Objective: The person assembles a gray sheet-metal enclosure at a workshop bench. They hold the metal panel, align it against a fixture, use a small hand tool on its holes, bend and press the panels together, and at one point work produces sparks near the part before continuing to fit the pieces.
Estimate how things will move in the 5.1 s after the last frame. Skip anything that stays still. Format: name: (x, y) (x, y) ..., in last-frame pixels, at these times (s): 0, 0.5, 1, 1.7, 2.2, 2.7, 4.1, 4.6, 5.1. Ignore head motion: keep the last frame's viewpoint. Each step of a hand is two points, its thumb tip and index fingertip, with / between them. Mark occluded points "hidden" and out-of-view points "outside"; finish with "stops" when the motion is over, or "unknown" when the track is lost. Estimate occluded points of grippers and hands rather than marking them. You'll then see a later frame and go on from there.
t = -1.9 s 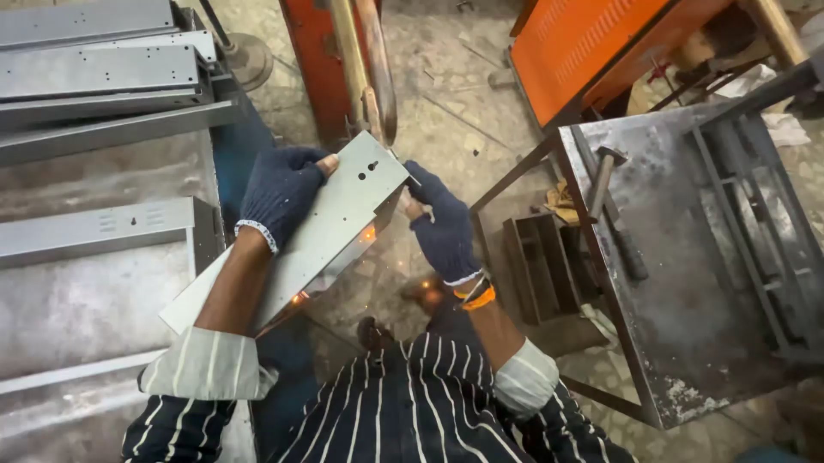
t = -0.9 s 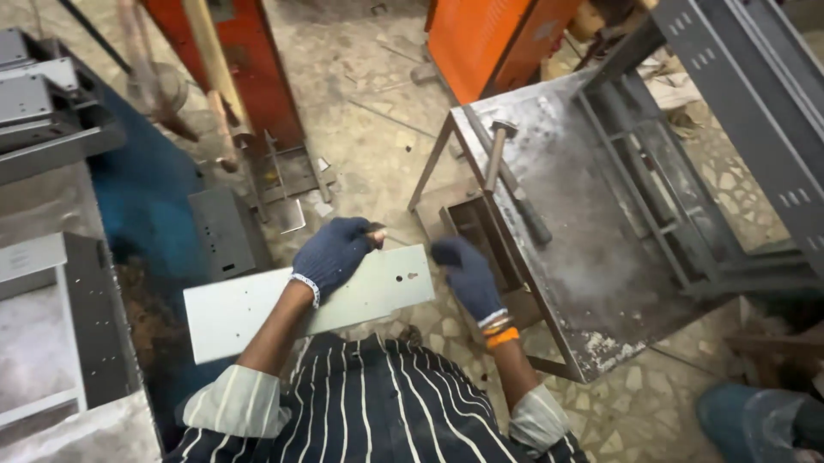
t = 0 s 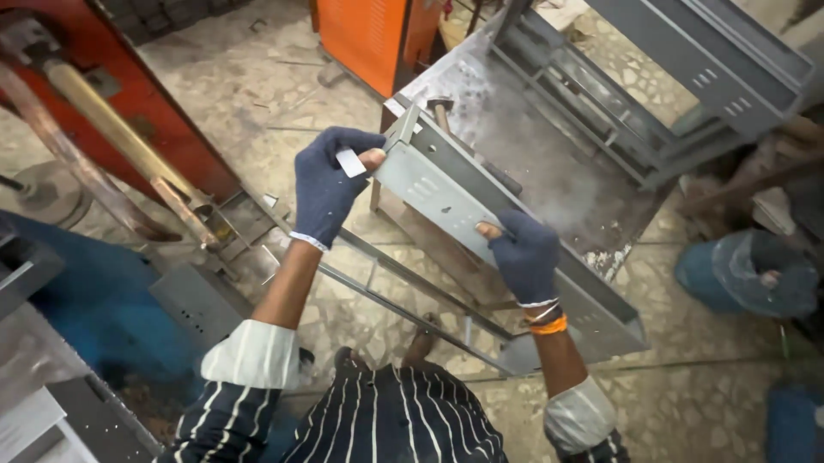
gray sheet-metal enclosure frame: (457, 251) (538, 218) (613, 133) (600, 100) (600, 99) (613, 104) (543, 100) stops
gray sheet-metal enclosure frame: (58, 431) (58, 431) (58, 431) (58, 431) (58, 431) (58, 431) (58, 431) (58, 431) outside
small flat metal strip: (350, 162) (376, 140) (498, 142) (519, 145) (520, 148) (506, 151) (256, 275) (72, 455) hidden
left hand: (382, 153)/(374, 142) (393, 113)/(391, 121) (515, 130)/(513, 147) (537, 137)/(533, 151) (533, 144)/(534, 151) (515, 148)/(519, 158) (260, 272)/(275, 275) (59, 441)/(54, 451) (125, 427)/(124, 439)
right hand: (483, 224)/(494, 222) (541, 163)/(561, 166) (581, 35)/(606, 44) (579, 60)/(596, 39) (579, 60)/(598, 36) (575, 45)/(597, 11) (317, 240)/(308, 220) (233, 335)/(221, 327) (264, 326)/(258, 315)

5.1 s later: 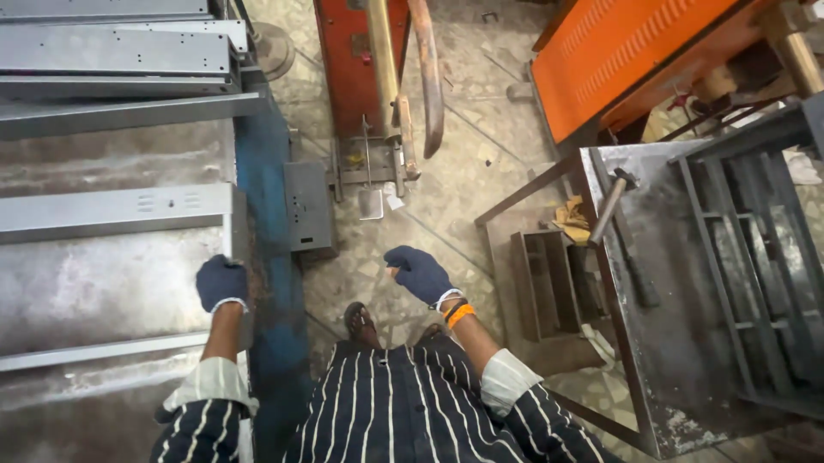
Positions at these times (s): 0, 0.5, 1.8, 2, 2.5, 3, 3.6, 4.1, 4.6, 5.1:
gray sheet-metal enclosure frame: (103, 277) (282, 277) (496, 285) (473, 259) (447, 240) (459, 243) (461, 244) (461, 249) (460, 253) (462, 256)
small flat metal strip: hidden hidden (452, 299) (451, 269) (446, 267) (366, 193) (386, 176) (404, 160) (440, 214) (400, 176)
left hand: (237, 261)/(230, 268) (446, 269)/(437, 263) (481, 290)/(477, 282) (470, 269)/(468, 257) (446, 280)/(466, 265) (358, 204)/(355, 141) (382, 186)/(407, 156) (413, 177)/(393, 147) (427, 230)/(414, 197) (386, 186)/(398, 156)
right hand: (390, 271)/(389, 259) (449, 256)/(451, 241) (479, 223)/(457, 217) (467, 195)/(455, 201) (448, 246)/(465, 164) (454, 251)/(465, 169) stops

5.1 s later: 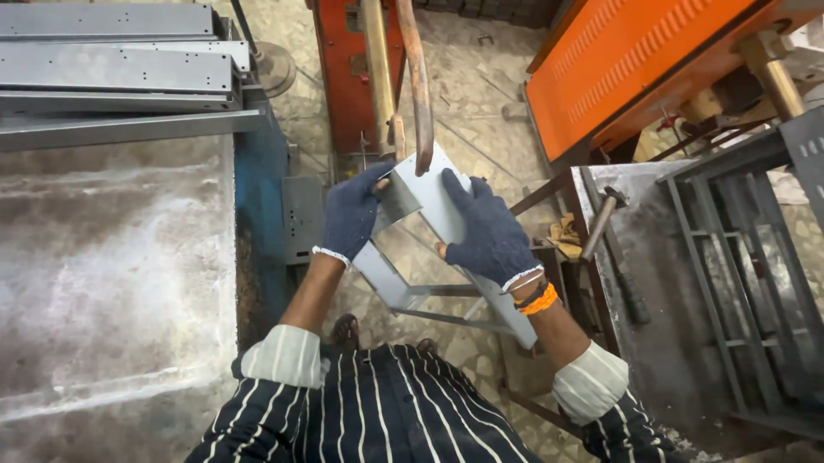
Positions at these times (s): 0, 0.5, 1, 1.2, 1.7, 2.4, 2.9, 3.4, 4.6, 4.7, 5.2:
gray sheet-metal enclosure frame: (444, 251) (445, 253) (443, 249) (445, 249) (445, 246) (451, 247) (464, 241) (466, 240) (460, 244) stops
left hand: (372, 187)/(383, 158) (426, 190)/(404, 163) (412, 183)/(393, 141) (417, 210)/(397, 148) (423, 211)/(402, 157) (420, 209)/(397, 157) (418, 207)/(393, 160) (419, 210)/(395, 162) (396, 184)/(398, 164) stops
right hand: (439, 250)/(448, 168) (434, 249)/(455, 169) (433, 252)/(452, 169) (435, 248)/(452, 168) (436, 248)/(454, 169) (436, 250)/(448, 173) (437, 242)/(453, 170) (442, 249)/(455, 173) (437, 253)/(451, 183) stops

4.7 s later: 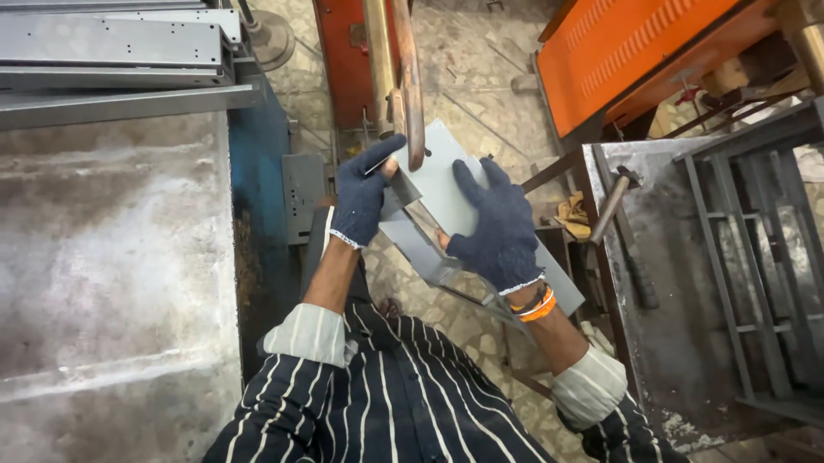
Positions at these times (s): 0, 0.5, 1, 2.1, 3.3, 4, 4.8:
gray sheet-metal enclosure frame: (467, 228) (470, 230) (473, 229) (471, 218) (498, 186) (510, 194) (421, 221)
left hand: (399, 162)/(401, 142) (400, 163)/(402, 143) (397, 166)/(398, 144) (423, 186)/(401, 138) (443, 187)/(399, 151) (446, 188)/(405, 150) (405, 196)/(393, 142)
right hand: (443, 235)/(461, 161) (443, 237)/(461, 165) (444, 239)/(462, 163) (443, 232)/(460, 152) (486, 212)/(459, 137) (476, 209)/(464, 141) (409, 219)/(469, 152)

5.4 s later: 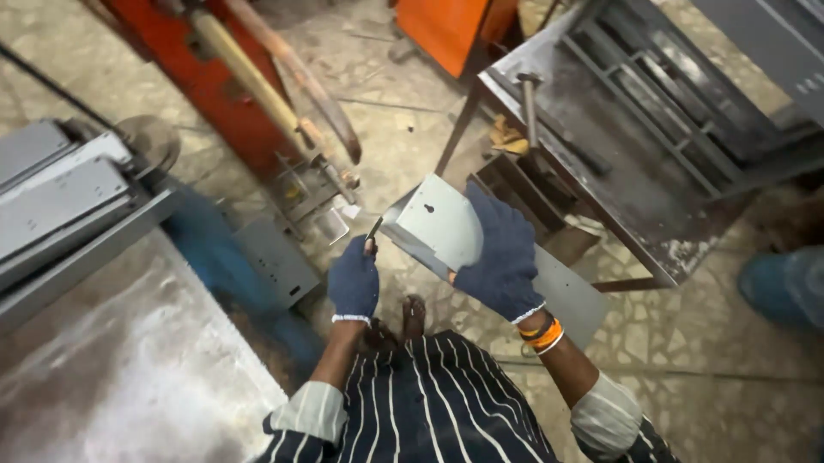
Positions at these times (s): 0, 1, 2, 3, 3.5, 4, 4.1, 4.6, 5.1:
gray sheet-metal enclosure frame: (489, 264) (448, 240) (442, 242) (441, 246) (443, 246) (425, 251) (426, 253) (405, 257) (376, 271)
small flat metal strip: (375, 229) (402, 188) (399, 189) (395, 193) (399, 194) (435, 178) (440, 183) (393, 206) (428, 217)
wooden-handled hammer: (529, 109) (539, 103) (612, 127) (549, 152) (526, 112) (517, 115) stops
left hand: (372, 244)/(372, 242) (409, 198)/(414, 200) (405, 202)/(404, 202) (403, 204)/(405, 206) (405, 207)/(407, 210) (436, 193)/(432, 203) (438, 196)/(431, 203) (394, 226)/(388, 227) (418, 237)/(411, 228)
right hand: (448, 266)/(476, 185) (523, 145)/(530, 129) (591, 143)/(580, 147) (549, 168)/(550, 145) (526, 130)/(529, 110) (463, 223)/(464, 222) (461, 227)/(466, 223) (475, 221)/(475, 199) (411, 251)/(416, 242)

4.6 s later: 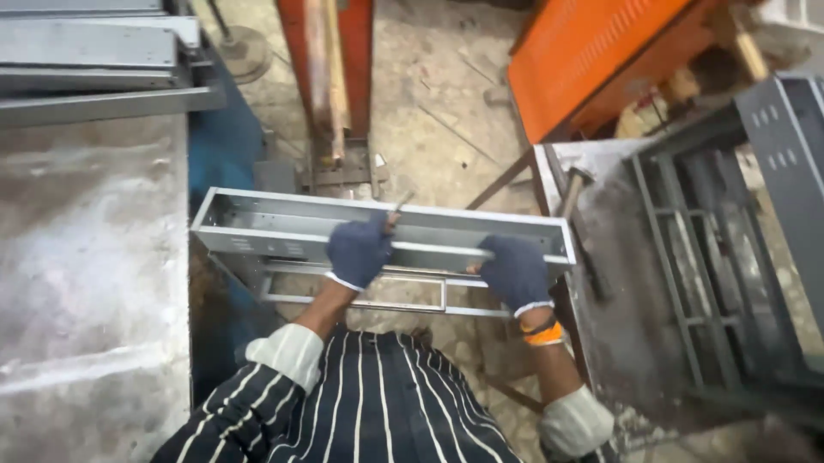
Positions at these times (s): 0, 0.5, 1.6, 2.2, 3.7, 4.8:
gray sheet-metal enclosure frame: (384, 253) (349, 248) (264, 303) (274, 244) (283, 209) (283, 214)
small flat metal strip: (403, 203) (421, 228) (268, 207) (278, 152) (306, 190) (370, 137)
left hand: (392, 220)/(387, 218) (400, 239)/(400, 227) (260, 218)/(269, 250) (266, 159)/(279, 200) (291, 196)/(296, 181) (306, 146)/(294, 121)
right hand: (467, 263)/(481, 244) (396, 254)/(405, 249) (357, 259)/(353, 241) (326, 228)/(374, 165) (304, 192)/(317, 178) (373, 139)/(371, 128)

